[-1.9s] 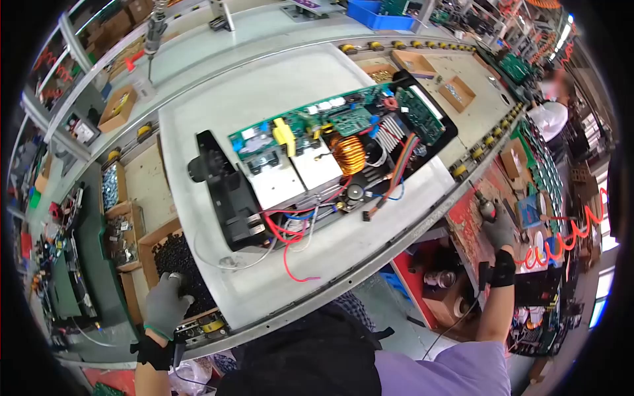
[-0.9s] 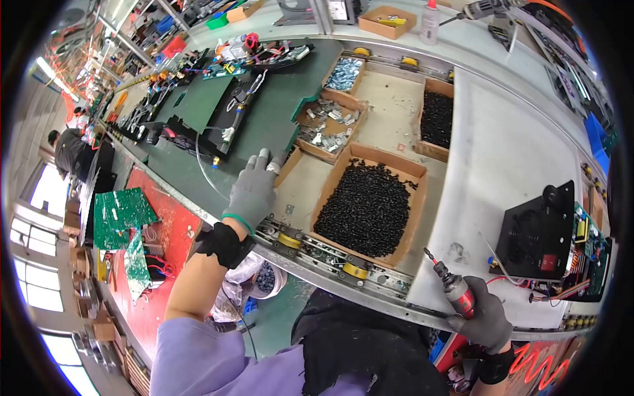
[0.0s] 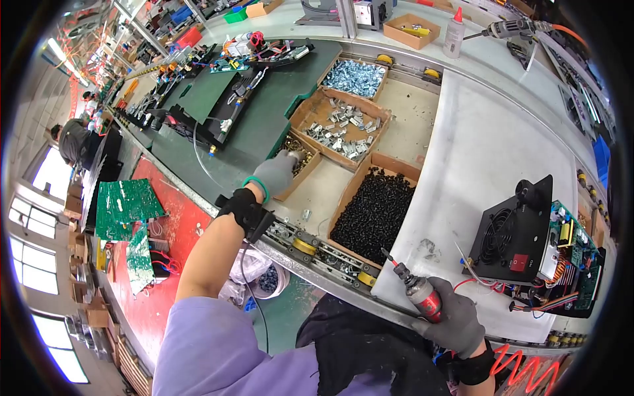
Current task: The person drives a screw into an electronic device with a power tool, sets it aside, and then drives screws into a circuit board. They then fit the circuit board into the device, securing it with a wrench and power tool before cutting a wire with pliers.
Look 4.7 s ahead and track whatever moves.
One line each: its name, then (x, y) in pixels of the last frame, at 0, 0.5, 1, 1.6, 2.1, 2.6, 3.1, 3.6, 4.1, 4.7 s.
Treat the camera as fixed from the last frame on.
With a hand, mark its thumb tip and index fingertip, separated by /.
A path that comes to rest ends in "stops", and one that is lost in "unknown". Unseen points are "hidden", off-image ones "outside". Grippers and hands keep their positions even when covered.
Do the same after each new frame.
red and grey pneumatic screwdriver: (422, 295) (423, 296) (440, 313) (454, 346) (466, 353) (499, 345) (515, 328) (512, 321) (522, 319) (521, 320)
assembled open electronic device: (538, 246) (538, 246) (538, 246) (538, 246) (538, 246) (538, 246) (489, 228) (491, 226) (495, 228) (505, 232)
small brass screws: (296, 156) (282, 166) (403, 248) (451, 292) (476, 294) hidden hidden hidden hidden hidden
left hand: (285, 167)/(291, 158) (282, 164)/(286, 158) (404, 234)/(408, 243) (461, 282)/(453, 289) (483, 284)/(480, 288) (506, 290)/(496, 298) (591, 239)/(582, 213) (591, 236)/(584, 212) (591, 238)/(582, 212) (527, 299)/(528, 291)
right hand: (412, 323)/(431, 281) (413, 323)/(433, 281) (418, 341)/(448, 297) (433, 369)/(465, 332) (444, 376)/(474, 338) (487, 366)/(495, 333) (522, 333)/(507, 319) (516, 325)/(507, 308) (529, 321)/(514, 315) (528, 326)/(516, 309)

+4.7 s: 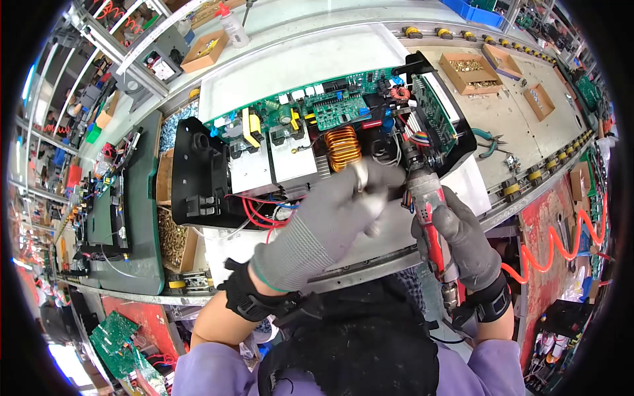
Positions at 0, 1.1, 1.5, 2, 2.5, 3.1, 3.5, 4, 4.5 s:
red and grey pneumatic screwdriver: (429, 210) (431, 281) (442, 251) (424, 221) (414, 214) stops
left hand: (383, 192)/(394, 180) (393, 187)/(408, 206) (374, 208)/(371, 225) (363, 56)/(344, 61) unknown
right hand: (435, 211)/(419, 201) (443, 300)/(418, 268) (453, 264)/(428, 242) (429, 228)/(416, 221) (412, 221)/(408, 213) (400, 223)/(410, 204) (396, 235)/(419, 197) (397, 230)/(419, 201) (399, 223)/(414, 204)

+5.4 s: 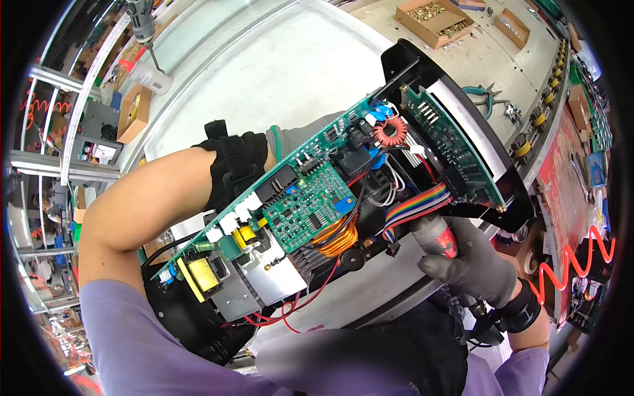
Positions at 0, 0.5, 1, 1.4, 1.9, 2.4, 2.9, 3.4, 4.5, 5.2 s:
red and grey pneumatic screwdriver: (438, 239) (440, 242) (474, 293) (465, 290) (454, 288) (468, 328) (496, 308) hidden (574, 198) (574, 198)
assembled open electronic device: hidden (318, 227) (318, 227) (319, 229) (315, 236) (313, 253) (314, 278) (285, 315) (353, 157) (392, 118)
right hand: (420, 267)/(429, 227) (423, 260)/(434, 226) (449, 306)/(458, 245) (439, 283)/(449, 231) (433, 283)/(448, 230) (472, 272)/(459, 245) (494, 313)/(486, 255) (562, 179)/(569, 159) (454, 176)/(468, 155) (457, 166)/(471, 134)

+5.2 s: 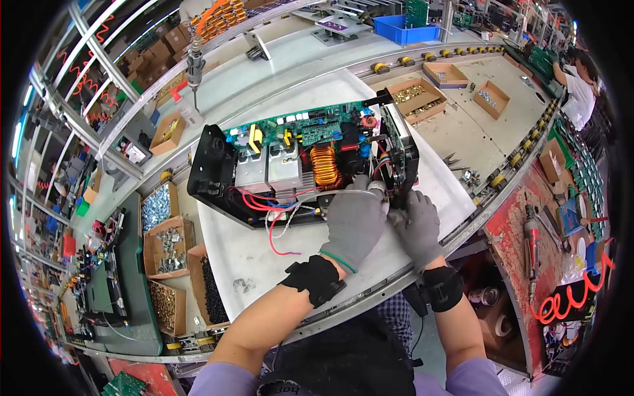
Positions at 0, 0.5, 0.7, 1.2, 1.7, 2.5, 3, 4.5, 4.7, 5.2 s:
assembled open electronic device: (307, 163) (302, 163) (313, 159) (308, 164) (294, 167) (299, 169) (302, 171) (260, 178) (299, 153) (476, 83)
white conveyor pallet: (322, 198) (322, 198) (322, 198) (322, 198) (322, 198) (322, 198) (322, 198) (300, 206) (325, 196) (444, 116)
metal wrench: (550, 228) (550, 228) (550, 228) (547, 218) (559, 194) (356, 235) (373, 247) hidden hidden hidden
left hand: (382, 204)/(377, 190) (376, 203)/(375, 187) (379, 204)/(371, 188) (362, 208)/(354, 182) (369, 212)/(368, 191) (348, 203)/(358, 189) (352, 203)/(357, 194) (234, 308)/(220, 291) (253, 295)/(251, 278) (245, 294)/(238, 275)
right hand: (391, 214)/(404, 190) (389, 214)/(404, 195) (391, 217)/(404, 193) (540, 217)/(543, 213) (553, 190)/(554, 185) (379, 246)/(378, 237) (381, 275)/(376, 263) (354, 286)/(349, 271) (286, 319)/(280, 306) (446, 218)/(450, 205)

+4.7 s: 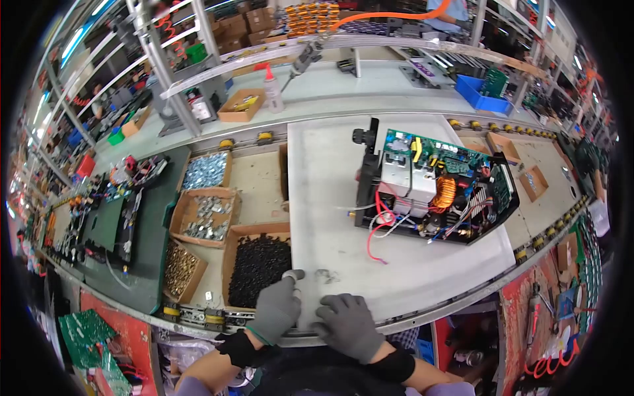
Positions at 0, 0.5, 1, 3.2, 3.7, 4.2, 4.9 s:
assembled open electronic device: (436, 186) (531, 172) (571, 160) stops
white conveyor pallet: (391, 223) (498, 188) (552, 162) stops
green conveyor pallet: (134, 228) (134, 228) (139, 214) (345, 229) stops
black metal chassis with fan: (114, 233) (114, 233) hidden (411, 284) (392, 290) (395, 295) (414, 289)
left hand: (297, 292)/(299, 275) (293, 288)/(291, 268) (165, 285)/(148, 274) (312, 298)/(314, 280) (338, 308)/(350, 282) (326, 250)/(328, 254) (364, 211)/(359, 218)
right hand: (324, 323)/(324, 309) (477, 273)/(484, 263) (485, 267)/(489, 265) (448, 238)/(441, 231) (412, 235)/(410, 218) (428, 238)/(429, 218) (440, 251)/(448, 227)

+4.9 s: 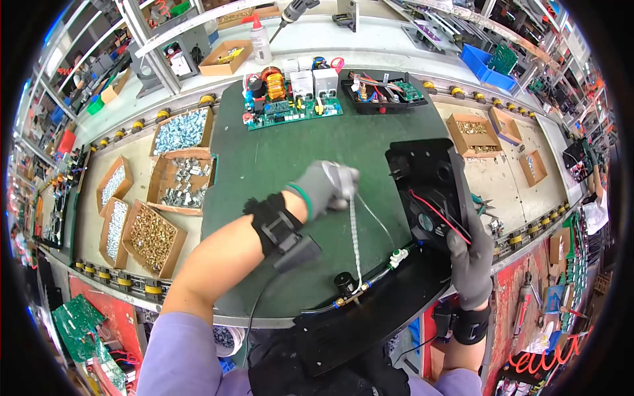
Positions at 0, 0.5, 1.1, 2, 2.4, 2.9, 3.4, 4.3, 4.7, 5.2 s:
black metal chassis with fan: (416, 272) (413, 252) (402, 146) stops
green circuit board with heatsinks: (292, 97) (292, 97) (306, 101) (297, 110) (299, 108) (265, 123) (262, 217) stops
left hand: (361, 177)/(355, 185) (435, 157)/(429, 158) (354, 83)/(346, 73) (315, 94)/(329, 65) (327, 83)/(328, 64) (287, 94)/(275, 70) (282, 212)/(284, 154) (323, 180)/(310, 167) (318, 154)/(295, 163) (315, 156)/(306, 163)
right hand: (448, 233)/(457, 206) (426, 205)/(433, 185) (381, 219)/(383, 192) (372, 243)/(370, 215) (375, 242)/(372, 215) (377, 242)/(376, 215) (374, 234)/(375, 211) (355, 182)/(358, 192) (336, 177)/(342, 168) (331, 168)/(335, 170)

